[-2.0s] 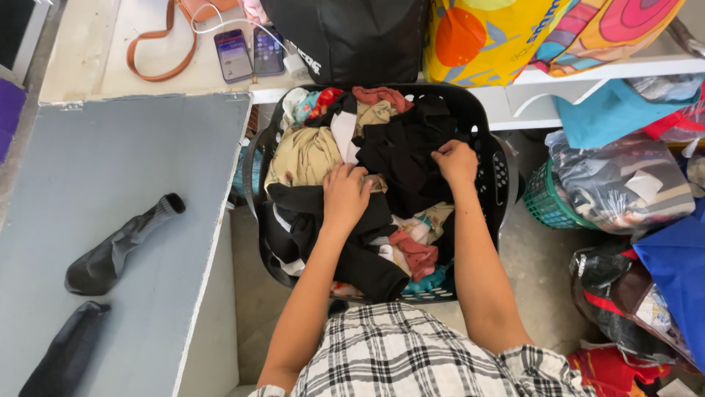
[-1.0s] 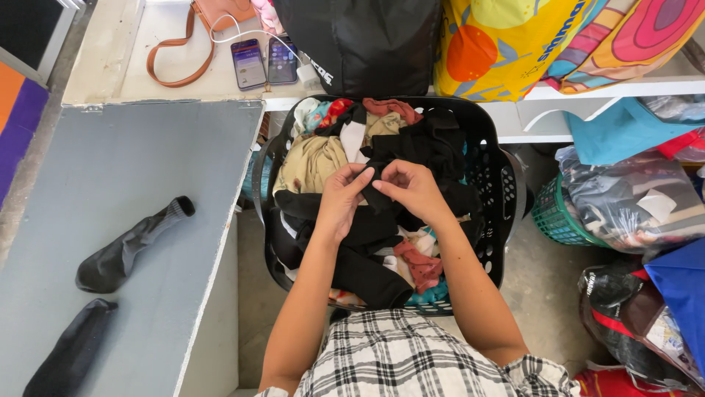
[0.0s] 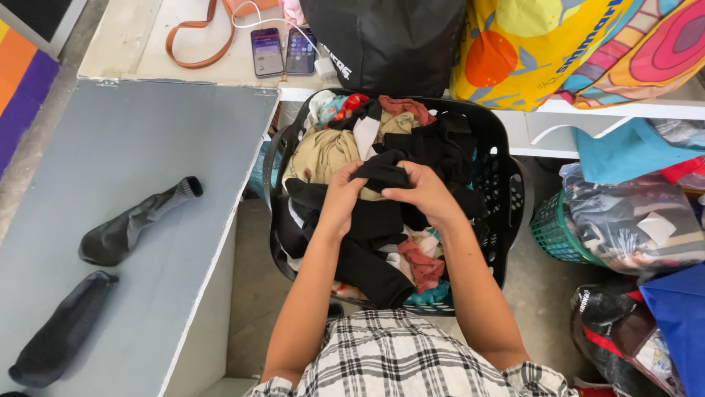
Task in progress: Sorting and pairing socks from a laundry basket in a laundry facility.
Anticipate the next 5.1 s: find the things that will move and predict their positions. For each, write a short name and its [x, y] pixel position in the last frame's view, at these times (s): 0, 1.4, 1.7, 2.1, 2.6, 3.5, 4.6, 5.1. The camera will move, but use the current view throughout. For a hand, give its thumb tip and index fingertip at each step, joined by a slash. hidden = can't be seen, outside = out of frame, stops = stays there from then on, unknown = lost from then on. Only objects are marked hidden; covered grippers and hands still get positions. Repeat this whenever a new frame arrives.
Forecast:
black sock: [382, 173] [387, 167] [381, 174] [402, 184] [388, 182] [366, 207] hidden hidden
black sock: hidden hidden hidden hidden hidden [448, 151] [408, 172] [416, 184]
left hand: [368, 177]/[375, 167] [373, 176]/[365, 165] [370, 174]/[371, 161] [398, 195]/[403, 186] [381, 157]/[393, 157] [358, 165]/[362, 156] [368, 145]/[398, 143] [426, 189]/[413, 173]
right hand: [391, 183]/[390, 178] [394, 169]/[398, 153] [391, 177]/[396, 168] [410, 174]/[409, 160] [408, 190]/[389, 171] [460, 150]/[462, 146] [421, 164]/[414, 152] [422, 161]/[418, 154]

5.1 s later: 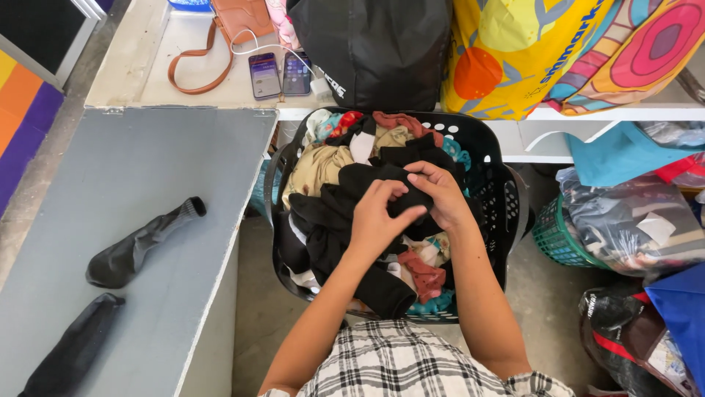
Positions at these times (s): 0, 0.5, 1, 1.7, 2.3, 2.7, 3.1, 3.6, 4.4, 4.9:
black sock: [405, 201] [393, 190] [380, 199] [391, 192] [393, 195] [376, 202] [390, 202] [376, 216] [384, 210] [386, 198]
left hand: [415, 205]/[402, 189] [389, 194]/[384, 189] [370, 201]/[368, 190] [377, 189]/[376, 180] [389, 204]/[399, 193] [370, 194]/[374, 187] [394, 215]/[397, 204] [376, 188]/[381, 177] [392, 188]/[394, 192] [356, 176]/[367, 178]
right hand: [411, 177]/[406, 171] [394, 198]/[389, 170] [397, 192]/[401, 180] [397, 188]/[402, 176] [401, 182]/[409, 166] [378, 199]/[390, 186] [402, 187]/[400, 177] [401, 211]/[380, 196] [417, 223]/[379, 198] [435, 199]/[379, 181]

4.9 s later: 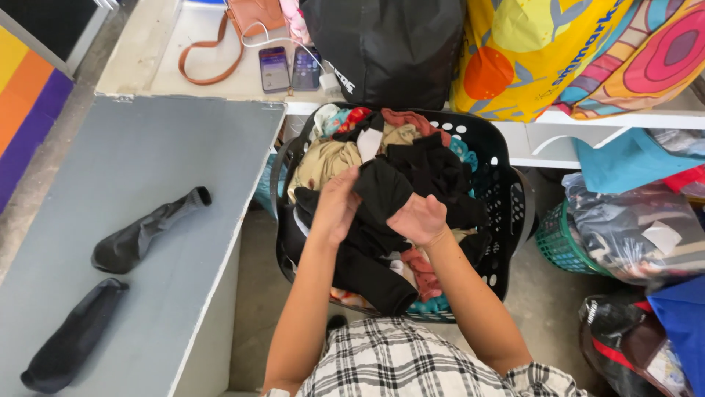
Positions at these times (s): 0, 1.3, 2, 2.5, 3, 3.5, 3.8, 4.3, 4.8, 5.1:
black sock: [381, 191] [320, 204] stops
black sock: hidden [443, 157] [431, 209] [385, 180] [389, 177] [393, 176] [380, 194] [377, 184] [378, 176] [398, 183]
left hand: [357, 171]/[367, 174] [378, 185]/[376, 177] [415, 193]/[423, 182] [379, 175]/[364, 144] [386, 186]/[379, 165] [383, 185]/[373, 168] [371, 188]/[367, 178] [360, 178]/[367, 175] [367, 172]/[375, 166] [397, 199]/[402, 191]
right hand: [434, 195]/[379, 177] [454, 172]/[460, 161] [431, 196]/[435, 169] [409, 218]/[401, 201] [390, 183]/[403, 178] [411, 173]/[399, 169] [395, 190]/[386, 184] [388, 193]/[388, 182] [388, 183]/[391, 173] [409, 175]/[418, 163]

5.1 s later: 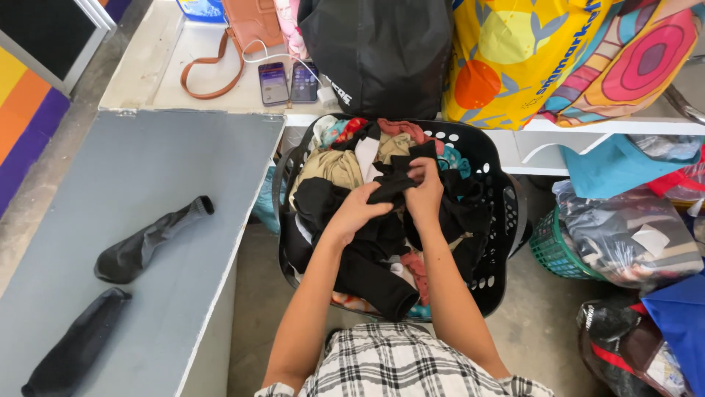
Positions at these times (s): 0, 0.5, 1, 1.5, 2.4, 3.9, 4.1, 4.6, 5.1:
black sock: [393, 185] [409, 172] [401, 174] [370, 165] [343, 171] [331, 172] stops
black sock: hidden hidden hidden hidden [430, 189] [412, 169] [404, 161] [403, 164] [394, 170]
left hand: [392, 200]/[397, 193] [397, 181]/[406, 174] [404, 146]/[405, 161] [309, 119]/[317, 123] [391, 175]/[383, 155] [400, 164]/[398, 157] [394, 153]/[401, 154] [392, 165]/[400, 161] [377, 163]/[379, 155]
right hand: [404, 178]/[413, 166] [420, 168]/[423, 161] [404, 179]/[396, 163] [422, 175]/[415, 172] [443, 192]/[449, 194] [412, 170]/[415, 164] [416, 157]/[412, 163] [415, 157]/[420, 147] [401, 171]/[405, 166]

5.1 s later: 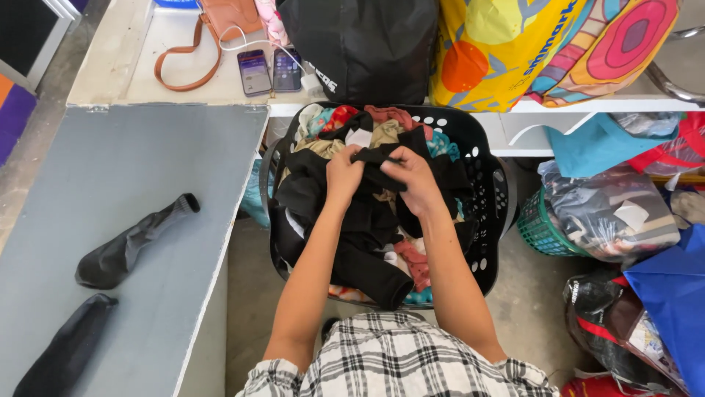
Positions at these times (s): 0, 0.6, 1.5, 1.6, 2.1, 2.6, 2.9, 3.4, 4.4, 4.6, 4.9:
black sock: [379, 165] [386, 164] [383, 163] [378, 161] [372, 179] [359, 159] [339, 156] [345, 153] hidden hidden hidden
black sock: hidden hidden hidden hidden hidden hidden hidden [422, 180] [404, 161] [399, 165] [403, 157]
left hand: [361, 160]/[363, 152] [377, 165]/[384, 162] [367, 168]/[365, 154] [367, 159]/[374, 153] [374, 141]/[373, 157] [351, 145]/[345, 146] [267, 121]/[279, 127] [323, 147]/[310, 126] [380, 135]/[392, 131] [379, 144]/[388, 136] [401, 168]/[400, 155]
right hand: [385, 166]/[389, 161] [384, 180]/[390, 165] [385, 169]/[385, 156] [381, 171]/[380, 160] [374, 186]/[370, 169] [363, 166]/[352, 150] [399, 165]/[395, 156] [442, 186]/[446, 168] [420, 156]/[414, 158] [416, 153]/[424, 154] [407, 155]/[410, 167]

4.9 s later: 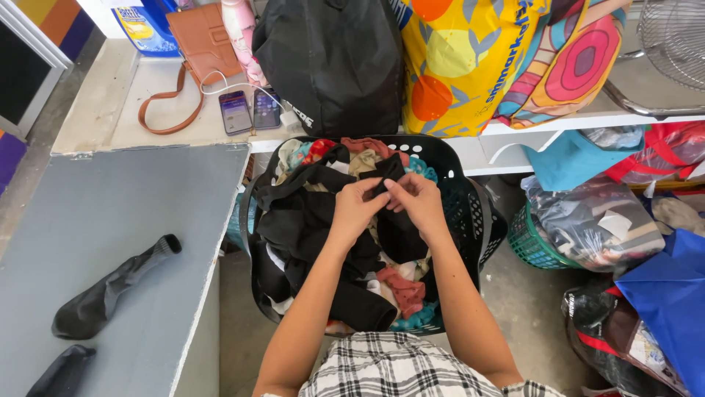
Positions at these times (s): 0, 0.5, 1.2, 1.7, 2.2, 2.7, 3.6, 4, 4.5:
black sock: [388, 182] [386, 186] [380, 198] [378, 211] [378, 210] [375, 202] [363, 224] [368, 208] [312, 198]
left hand: [387, 192]/[385, 180] [377, 192]/[373, 188] [362, 199]/[366, 194] [365, 212]/[375, 207] [364, 199]/[366, 192] [368, 200]/[376, 196] [368, 191]/[373, 205] [352, 186]/[362, 188] [279, 180]/[278, 185]
right hand: [392, 180]/[395, 192] [395, 189]/[384, 189] [394, 200]/[394, 196] [383, 209]/[390, 201] [386, 210]/[389, 199] [375, 206]/[377, 193] [369, 228]/[358, 210] [372, 211]/[360, 197] [423, 184]/[421, 190]

